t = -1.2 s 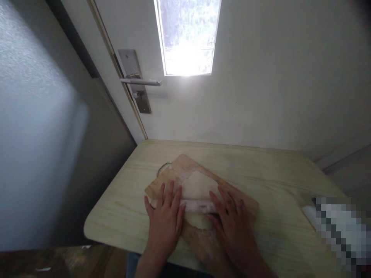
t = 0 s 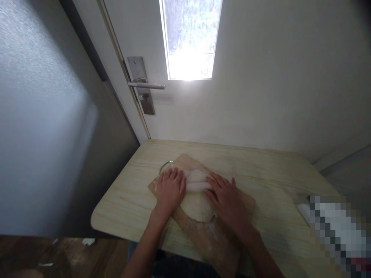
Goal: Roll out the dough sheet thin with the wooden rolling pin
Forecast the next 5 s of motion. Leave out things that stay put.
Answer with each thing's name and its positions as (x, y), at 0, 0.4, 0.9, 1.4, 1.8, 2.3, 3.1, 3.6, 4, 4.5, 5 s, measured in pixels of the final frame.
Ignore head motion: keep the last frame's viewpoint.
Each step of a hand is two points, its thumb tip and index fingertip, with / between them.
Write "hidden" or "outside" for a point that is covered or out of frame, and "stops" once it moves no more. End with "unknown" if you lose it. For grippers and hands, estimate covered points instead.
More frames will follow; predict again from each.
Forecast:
wooden rolling pin: (198, 187) (196, 196) (196, 184) (193, 184) (194, 190) (192, 180) (191, 177) (191, 192) (189, 174) (188, 193) (191, 171)
left hand: (184, 178)/(183, 172) (184, 202)/(183, 185) (185, 180)/(183, 174) (181, 179)/(180, 174) (178, 193)/(178, 183) (182, 171)/(179, 165) (182, 168)/(179, 161) (178, 202)/(176, 183) (182, 166)/(181, 160) (173, 203)/(173, 184) (184, 162)/(182, 157)
right hand: (206, 190)/(205, 180) (208, 207)/(208, 188) (203, 185)/(204, 178) (202, 180)/(203, 171) (204, 198)/(207, 185) (199, 173)/(203, 162) (196, 172)/(201, 164) (195, 208)/(202, 188) (195, 168)/(200, 159) (192, 220)/(197, 195) (196, 163)/(199, 157)

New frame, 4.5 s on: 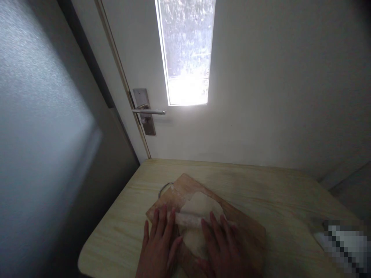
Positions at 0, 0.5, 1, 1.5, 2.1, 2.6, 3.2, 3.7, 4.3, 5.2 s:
wooden rolling pin: (190, 221) (193, 194) (192, 210) (192, 202) (189, 196) (191, 216) (190, 209) (188, 199) (190, 208) (189, 208)
left hand: (174, 234)/(175, 211) (185, 183)/(183, 177) (181, 220)/(178, 203) (182, 201)/(179, 191) (181, 189)/(178, 181) (179, 228)/(178, 210) (178, 211)/(178, 202) (179, 192)/(177, 186) (177, 206)/(176, 194) (177, 204)/(176, 195)
right hand: (196, 256)/(200, 223) (197, 185)/(200, 177) (202, 226)/(200, 204) (199, 204)/(201, 194) (194, 188)/(197, 180) (204, 232)/(204, 210) (201, 214)/(201, 203) (196, 195)/(197, 189) (200, 208)/(200, 193) (199, 208)/(200, 195)

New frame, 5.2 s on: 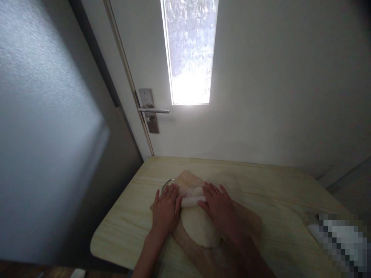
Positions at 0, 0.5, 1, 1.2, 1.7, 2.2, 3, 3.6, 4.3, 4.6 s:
wooden rolling pin: (191, 202) (192, 213) (189, 196) (191, 203) (188, 203) (190, 213) (190, 209) (183, 195) (183, 195) (187, 199)
left hand: (179, 197)/(179, 189) (177, 221)/(177, 206) (180, 185)/(178, 180) (179, 200)/(178, 192) (177, 197)/(176, 188) (179, 219)/(176, 204) (177, 213)/(176, 199) (176, 182)/(174, 178) (175, 188)/(172, 182) (178, 200)/(175, 189)
right hand: (200, 201)/(201, 190) (204, 230)/(204, 211) (195, 184)/(198, 178) (199, 203)/(199, 195) (197, 197)/(196, 188) (201, 227)/(203, 207) (199, 219)/(199, 203) (189, 185)/(191, 179) (187, 186)/(188, 177) (190, 197)/(191, 184)

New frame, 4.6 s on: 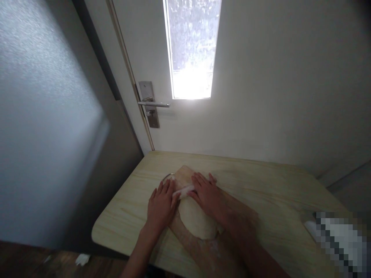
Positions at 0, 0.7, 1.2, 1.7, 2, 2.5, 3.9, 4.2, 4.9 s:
wooden rolling pin: (185, 192) (183, 191) (180, 188) (187, 198) (181, 187) (185, 196) (198, 214) (197, 219) (191, 236)
left hand: (177, 194)/(173, 183) (175, 192)/(172, 182) (174, 183)/(170, 176) (185, 217)/(178, 197) (175, 182)/(171, 177) (176, 204)/(175, 194) (188, 185)/(186, 177) (187, 188)/(185, 178) (172, 207)/(176, 198)
right hand: (188, 191)/(190, 178) (186, 190)/(187, 180) (182, 179)/(183, 172) (199, 213)/(197, 192) (184, 178)/(185, 174) (197, 196)/(192, 192) (209, 233)/(209, 207) (205, 239)/(207, 213) (206, 270)/(198, 243)

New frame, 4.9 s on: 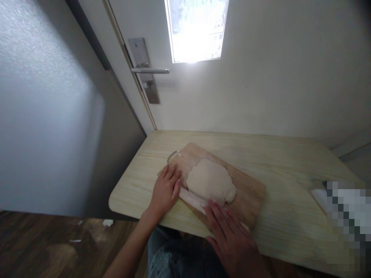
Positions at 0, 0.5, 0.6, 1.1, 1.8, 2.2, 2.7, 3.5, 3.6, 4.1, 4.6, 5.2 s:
wooden rolling pin: (199, 204) (208, 196) (212, 192) (211, 201) (211, 198) (212, 191) (212, 201) (213, 201) (212, 206) (211, 185) (212, 204) (212, 202)
left hand: (180, 180)/(183, 172) (185, 176)/(186, 185) (189, 174)/(188, 175) (193, 186)/(192, 171) (194, 186)/(192, 171) (192, 174)/(191, 161) (192, 191)/(191, 178) (193, 192)/(193, 177) (192, 200)/(193, 184) (197, 165)/(193, 155) (192, 196)/(192, 180) (196, 194)/(194, 176)
right hand: (215, 229)/(206, 209) (235, 209)/(225, 200) (237, 201)/(230, 191) (232, 204)/(232, 187) (230, 198)/(231, 181) (229, 182)/(228, 169) (228, 203)/(230, 182) (227, 200)/(229, 185) (229, 212)/(231, 192) (221, 170)/(223, 160) (225, 210)/(223, 190) (225, 203)/(223, 187)

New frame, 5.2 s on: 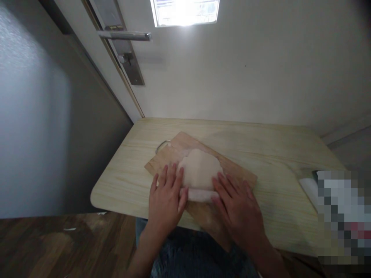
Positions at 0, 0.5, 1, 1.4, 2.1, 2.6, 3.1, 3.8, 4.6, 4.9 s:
wooden rolling pin: (201, 196) (200, 187) (200, 204) (200, 185) (201, 191) (203, 199) (200, 198) (200, 185) (200, 185) (203, 192)
wooden cutting board with metal handle: (203, 184) (203, 184) (203, 184) (201, 176) (201, 175) (201, 177) (200, 179) (199, 181) (199, 178) (200, 176)
left hand: (184, 188)/(183, 169) (185, 174)/(181, 157) (183, 202)/(183, 181) (189, 173)/(184, 157) (189, 183)/(189, 165) (192, 196)/(190, 174) (177, 194)/(182, 183) (189, 193)/(182, 178) (183, 176)/(177, 161) (185, 190)/(182, 168)
right hand: (215, 196)/(213, 180) (214, 177)/(211, 163) (215, 207)/(212, 187) (210, 176)/(211, 160) (213, 183)/(208, 166) (215, 201)/(213, 180) (222, 212)/(219, 197) (220, 177)/(213, 164) (211, 159)/(210, 149) (217, 173)/(213, 158)

